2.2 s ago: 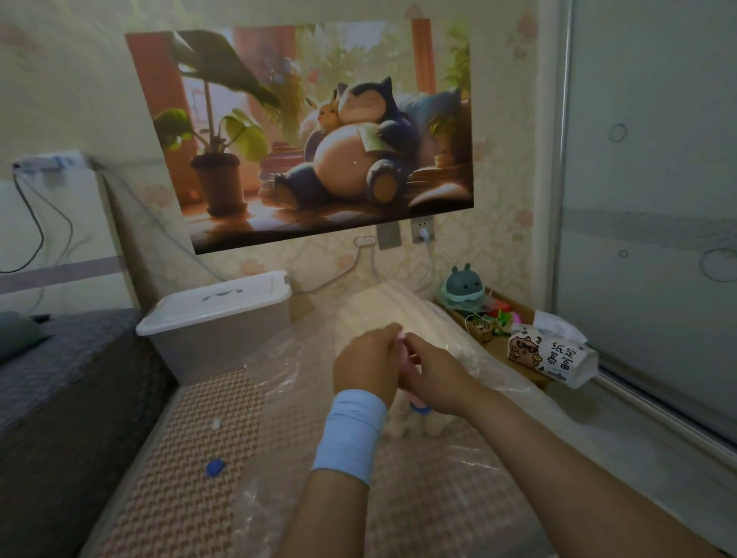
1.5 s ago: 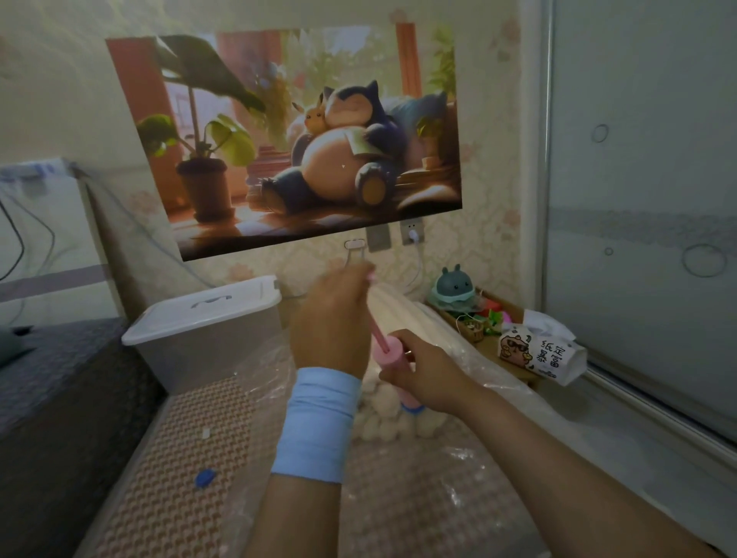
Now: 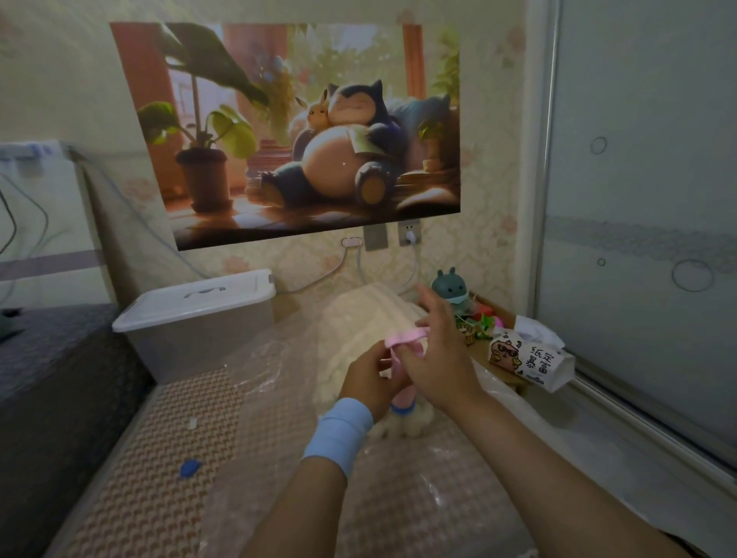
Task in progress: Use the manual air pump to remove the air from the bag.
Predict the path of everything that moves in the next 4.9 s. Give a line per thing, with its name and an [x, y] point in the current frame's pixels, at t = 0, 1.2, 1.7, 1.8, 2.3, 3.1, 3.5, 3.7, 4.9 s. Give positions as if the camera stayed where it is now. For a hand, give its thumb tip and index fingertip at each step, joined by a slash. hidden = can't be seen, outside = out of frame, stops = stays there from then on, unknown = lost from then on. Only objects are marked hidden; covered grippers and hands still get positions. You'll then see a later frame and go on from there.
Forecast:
pink manual air pump: [402, 366] [398, 376] [395, 382] [394, 368] [394, 372] [406, 368] [407, 363] [400, 375] [397, 371]
left hand: [409, 368]/[410, 345] [405, 375]/[404, 357] [398, 377]/[398, 362] [402, 379]/[402, 361] [405, 378]/[401, 359] [419, 385]/[411, 356] [420, 382]/[408, 352] [413, 381]/[406, 359] [410, 378]/[407, 357]
right hand: [396, 340]/[409, 286] [400, 351]/[383, 342] [397, 356]/[381, 356] [392, 324]/[372, 317] [394, 336]/[373, 328] [417, 300]/[397, 270] [419, 274]/[403, 254] [406, 343]/[388, 329] [399, 341]/[377, 327]

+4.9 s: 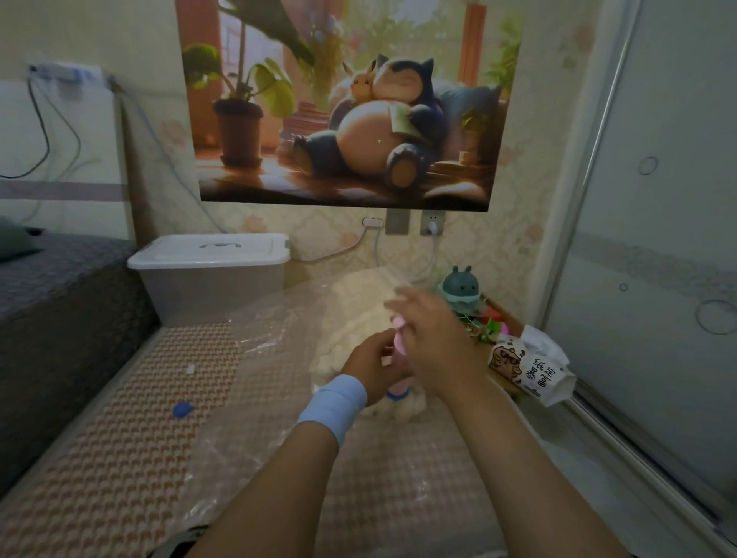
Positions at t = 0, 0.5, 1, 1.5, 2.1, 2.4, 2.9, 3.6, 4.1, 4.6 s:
right hand: [408, 324]/[389, 307] [407, 340]/[386, 323] [406, 337]/[386, 325] [405, 347]/[387, 331] [396, 327]/[378, 316] [423, 283]/[409, 263] [429, 278]/[416, 258] [399, 340]/[384, 341] [404, 345]/[387, 335] [407, 349]/[389, 334]

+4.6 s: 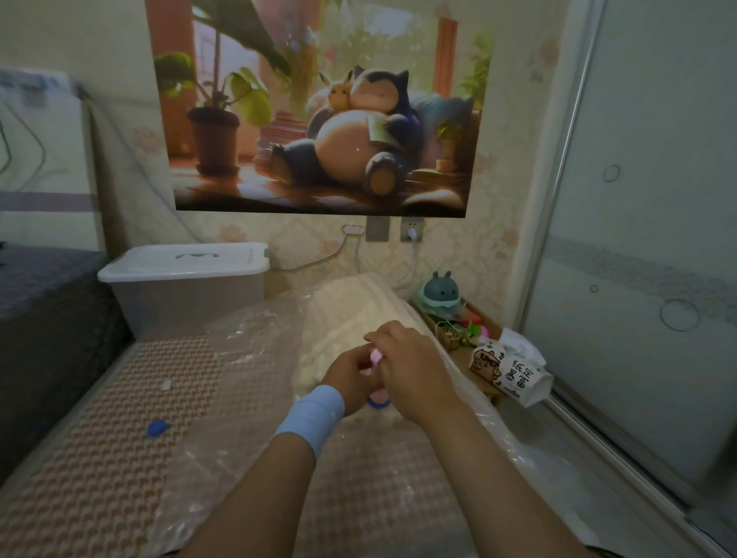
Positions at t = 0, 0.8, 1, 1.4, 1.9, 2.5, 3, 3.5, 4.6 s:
pink manual air pump: [378, 373] [385, 353] [374, 369] [384, 360] [386, 357] [377, 361] [381, 360] [382, 359] [376, 352]
left hand: [388, 372]/[391, 359] [398, 374]/[394, 354] [383, 373]/[388, 361] [397, 379]/[396, 361] [401, 376]/[399, 352] [389, 375]/[392, 360] [396, 375]/[394, 355] [393, 376]/[393, 359] [384, 331]/[384, 317]
right hand: [386, 357]/[369, 342] [394, 264]/[382, 239] [377, 348]/[363, 338] [394, 295]/[379, 271] [391, 287]/[384, 268] [386, 329]/[368, 305] [388, 319]/[371, 293] [391, 309]/[373, 288] [360, 352]/[370, 306]

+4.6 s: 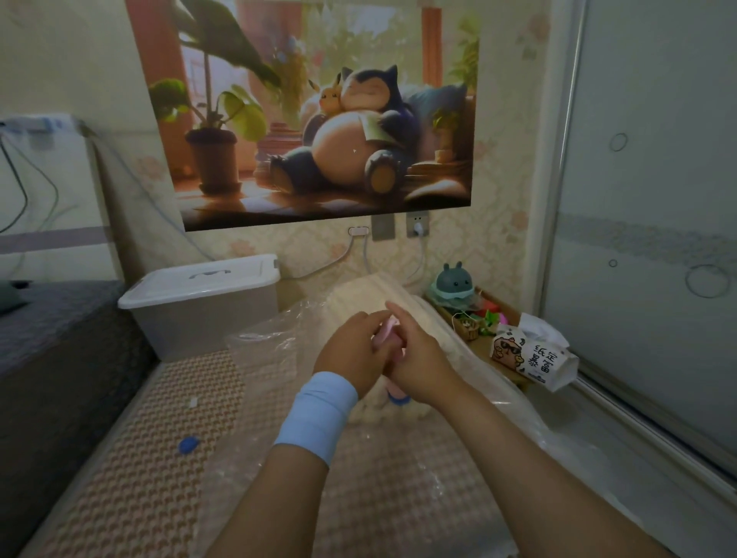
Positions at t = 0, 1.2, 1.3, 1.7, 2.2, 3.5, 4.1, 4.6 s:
pink manual air pump: [390, 351] [374, 346] [374, 342] [374, 348] [372, 350] [371, 345] [372, 345] [377, 344]
left hand: [396, 330]/[395, 316] [367, 322]/[375, 313] [345, 276]/[356, 266] [367, 324]/[371, 322] [366, 324]/[370, 326] [335, 252]/[336, 241] [338, 258]/[339, 245] [341, 255]/[344, 244]
right hand: [374, 352]/[379, 306] [361, 363]/[364, 341] [364, 364]/[368, 337] [358, 359]/[360, 343] [355, 364]/[358, 343] [361, 366]/[367, 343] stops

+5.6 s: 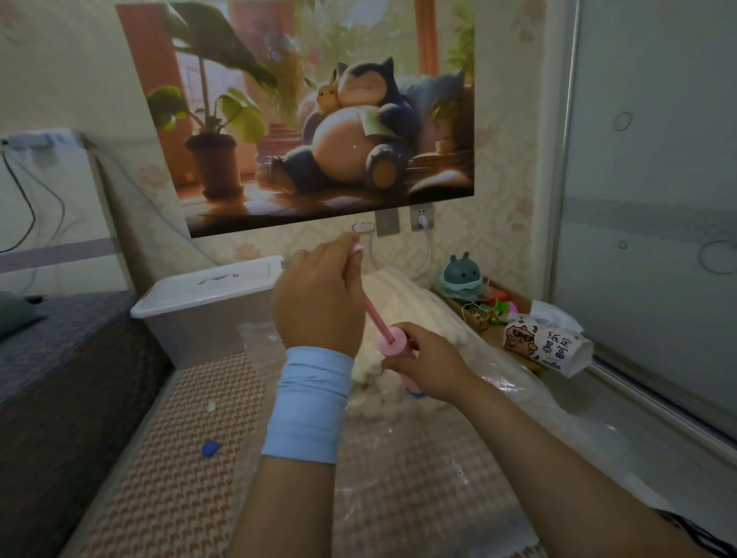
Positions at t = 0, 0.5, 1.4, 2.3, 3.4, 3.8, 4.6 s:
left hand: [349, 245]/[346, 231] [350, 250]/[350, 237] [381, 305]/[383, 307] [385, 317]/[387, 311] [381, 312]/[379, 309] [352, 267]/[359, 255] [375, 303]/[378, 295]

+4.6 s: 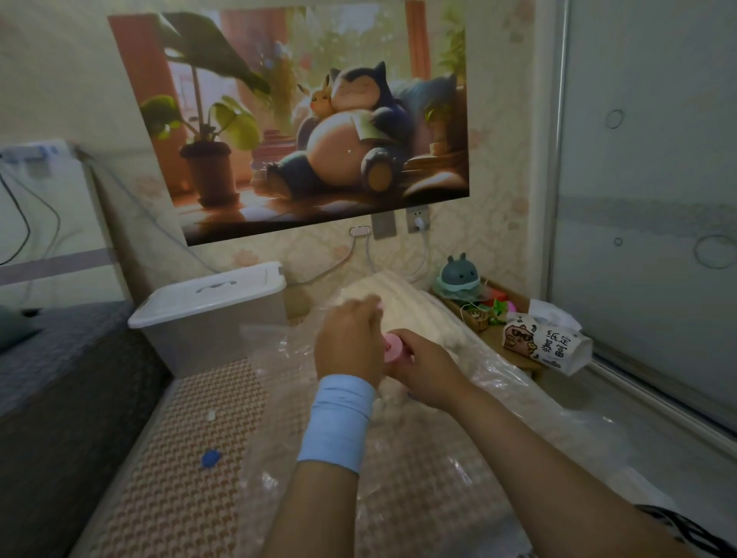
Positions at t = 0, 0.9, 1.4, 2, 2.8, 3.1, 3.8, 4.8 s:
left hand: [374, 307]/[377, 298] [377, 326]/[381, 318] [371, 308]/[375, 297] [389, 326]/[389, 315] [356, 246]/[357, 233] [390, 323]/[392, 313] [363, 253]/[367, 244] [368, 263]/[371, 257]

